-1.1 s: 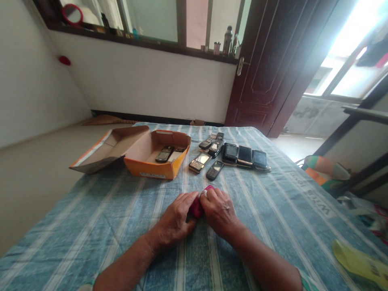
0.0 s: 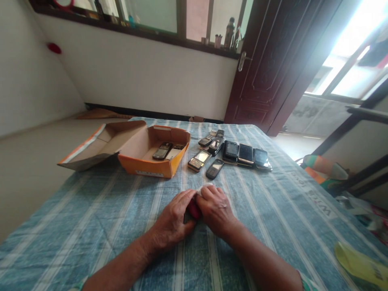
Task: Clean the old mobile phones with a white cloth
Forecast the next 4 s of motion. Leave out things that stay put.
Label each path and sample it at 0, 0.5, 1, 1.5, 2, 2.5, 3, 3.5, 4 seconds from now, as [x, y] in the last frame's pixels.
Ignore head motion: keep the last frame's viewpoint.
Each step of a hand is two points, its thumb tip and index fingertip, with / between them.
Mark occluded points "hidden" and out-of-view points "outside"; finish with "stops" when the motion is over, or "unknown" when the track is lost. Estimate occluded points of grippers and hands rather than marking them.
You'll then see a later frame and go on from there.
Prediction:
pink mobile phone: [196, 208] [208, 195] [201, 202] [197, 207] [200, 203] [196, 208] [199, 204] stops
white cloth: [204, 188] [206, 189] [211, 183] [203, 189] [212, 183] [203, 188] [206, 184] [213, 184] [210, 187]
right hand: [197, 201]/[198, 203] [192, 207]/[193, 209] [212, 190]/[209, 192] [199, 201]/[199, 202] [208, 193]/[204, 191] [196, 204]/[198, 205] [204, 193]/[202, 193] [212, 191]/[210, 192] [209, 196]/[206, 195]

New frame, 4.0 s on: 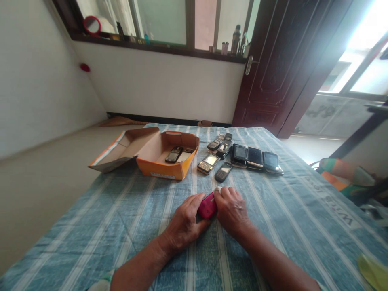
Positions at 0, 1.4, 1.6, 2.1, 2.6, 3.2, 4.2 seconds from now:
pink mobile phone: [209, 205] [209, 192] [206, 196] [208, 191] [204, 191] [203, 193] [204, 185]
white cloth: [219, 189] [209, 187] [214, 185] [224, 181] [223, 184] stops
left hand: [206, 217]/[208, 196] [201, 203]/[205, 197] [201, 203]/[204, 195] [198, 202]/[201, 192] [193, 198]/[197, 189] [202, 208]/[198, 191] [201, 194]/[199, 187]
right hand: [219, 198]/[215, 196] [210, 203]/[201, 195] [215, 197]/[207, 188] [230, 189]/[221, 180] [228, 191]/[219, 186] [226, 191]/[218, 187] [222, 192]/[217, 191]

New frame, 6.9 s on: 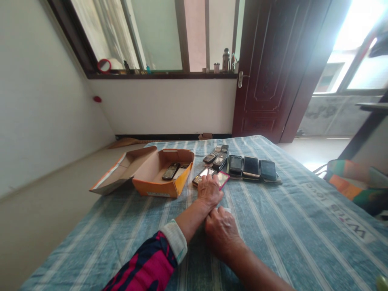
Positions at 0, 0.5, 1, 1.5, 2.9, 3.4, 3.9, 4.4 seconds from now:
black mobile phone: [171, 171] [171, 171] [171, 171] [174, 172] hidden [174, 174] [174, 181] [174, 180]
orange cardboard shoebox: [162, 172] [162, 172] [162, 172] [162, 172] hidden [158, 178] [130, 179] [142, 178]
left hand: [218, 191]/[216, 182] [215, 185]/[210, 180] [170, 168]/[166, 165] [176, 175]/[174, 171] unknown
right hand: [211, 223]/[208, 224] [215, 226]/[210, 228] [217, 229]/[211, 231] [218, 228]/[211, 231] [217, 229]/[210, 232] [219, 228]/[210, 229] [184, 207]/[170, 195] [179, 204]/[171, 201]

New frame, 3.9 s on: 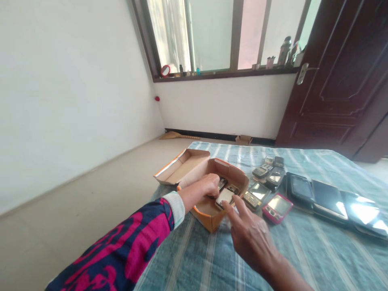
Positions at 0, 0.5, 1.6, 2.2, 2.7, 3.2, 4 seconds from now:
black mobile phone: [221, 184] [222, 183] [215, 178] [218, 175] [217, 172] [216, 170] [216, 168]
orange cardboard shoebox: [211, 193] [216, 191] [218, 190] [220, 189] [219, 190] stops
left hand: [215, 200]/[214, 195] [216, 198]/[214, 193] [215, 180]/[213, 179] [213, 170]/[214, 180] [216, 170]/[213, 181] [215, 172]/[214, 173] [212, 174]/[213, 168]
right hand: [240, 223]/[225, 205] [232, 217]/[224, 210] stops

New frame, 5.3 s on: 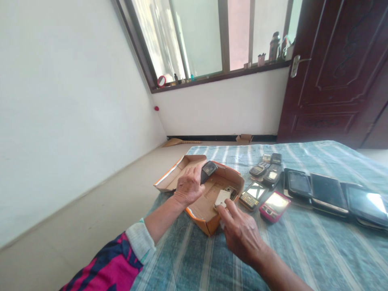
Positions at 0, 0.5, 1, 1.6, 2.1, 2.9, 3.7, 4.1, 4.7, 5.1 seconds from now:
white cloth: hidden [233, 205] [250, 180] [255, 194] [277, 232] [294, 230] [292, 231] [285, 230] [291, 239] [294, 254]
black mobile phone: [206, 172] [205, 172] [238, 195] [254, 227] [270, 250] [270, 247] [274, 253] [274, 254] [271, 247] [267, 238]
left hand: [201, 184]/[204, 165] [207, 185]/[201, 168] [237, 200]/[238, 185] [252, 227]/[254, 216] [267, 248]/[273, 243] [263, 249]/[273, 246] [273, 253]/[279, 248] [275, 259]/[276, 244] [276, 265]/[273, 238] [272, 252]/[267, 229]
right hand: [231, 223]/[217, 210] [241, 199]/[236, 197] [253, 183]/[248, 170] [254, 204]/[245, 193] [283, 238]/[269, 224] [303, 222]/[293, 212] [297, 227]/[287, 215] [286, 236]/[273, 216] [290, 231]/[281, 224] [284, 243]/[283, 251]

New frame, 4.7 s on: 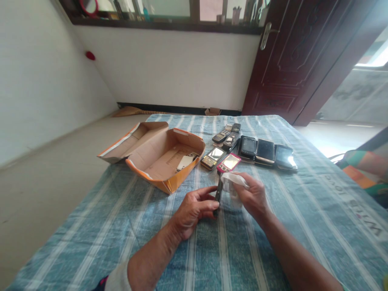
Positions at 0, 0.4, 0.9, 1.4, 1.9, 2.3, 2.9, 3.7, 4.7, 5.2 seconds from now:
white cloth: [233, 187] [233, 196] [241, 192] [233, 203] [227, 209] [228, 211] [232, 197] [231, 201] [235, 203] [240, 205]
left hand: [219, 206]/[221, 189] [218, 198]/[217, 185] [217, 198]/[218, 187] [217, 200]/[219, 187] [218, 202]/[220, 190] [218, 200]/[222, 193] [217, 204]/[219, 191] [218, 203]/[222, 194] [217, 206]/[221, 193] [215, 203]/[220, 197]
right hand: [233, 181]/[227, 179] [227, 189]/[226, 196] [244, 173]/[239, 185] [224, 190]/[223, 191] [219, 198]/[220, 197] [220, 198]/[220, 201] [230, 182]/[230, 184] [231, 183]/[226, 188] [226, 183]/[225, 180] [226, 184]/[227, 185]

